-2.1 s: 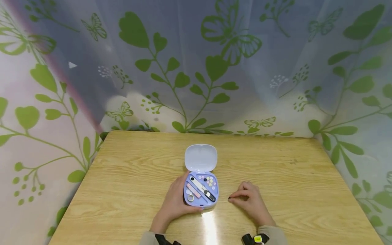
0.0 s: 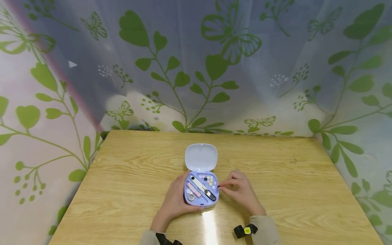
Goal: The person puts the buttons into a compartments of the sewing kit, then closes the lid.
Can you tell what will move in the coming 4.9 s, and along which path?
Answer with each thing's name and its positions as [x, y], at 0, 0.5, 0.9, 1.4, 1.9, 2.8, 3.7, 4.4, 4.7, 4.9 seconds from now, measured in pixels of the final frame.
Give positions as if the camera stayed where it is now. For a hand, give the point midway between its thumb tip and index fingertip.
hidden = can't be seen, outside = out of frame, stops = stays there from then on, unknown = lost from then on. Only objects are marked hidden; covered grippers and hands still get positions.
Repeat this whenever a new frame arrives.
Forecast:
small white button: hidden hidden hidden [239, 200] [239, 200] [239, 199] [235, 189] [216, 180] [214, 180] [212, 179]
right hand: [219, 184] [214, 186] [216, 183] [231, 183] [237, 195] [237, 197] [235, 187] [216, 178] [213, 177] [213, 178]

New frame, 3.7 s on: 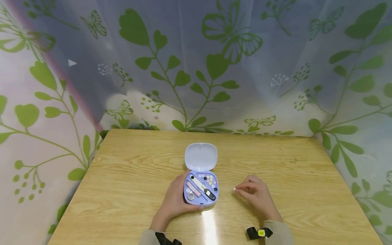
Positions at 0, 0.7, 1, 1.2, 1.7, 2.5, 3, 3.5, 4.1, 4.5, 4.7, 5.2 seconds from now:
small white button: [235, 189] [216, 179] [214, 179] [212, 179] [213, 179] hidden hidden hidden hidden hidden hidden hidden
pale blue sewing kit lid: [201, 157] [201, 157] [201, 157] [201, 157] [201, 157] [201, 157] [201, 157] [202, 160] [202, 172] [201, 182] [202, 185] [200, 186]
right hand: [234, 187] [216, 177] [213, 177] [213, 177] [212, 177] [215, 164] [219, 152] [216, 153] [214, 168] [215, 178] [214, 181] [213, 186]

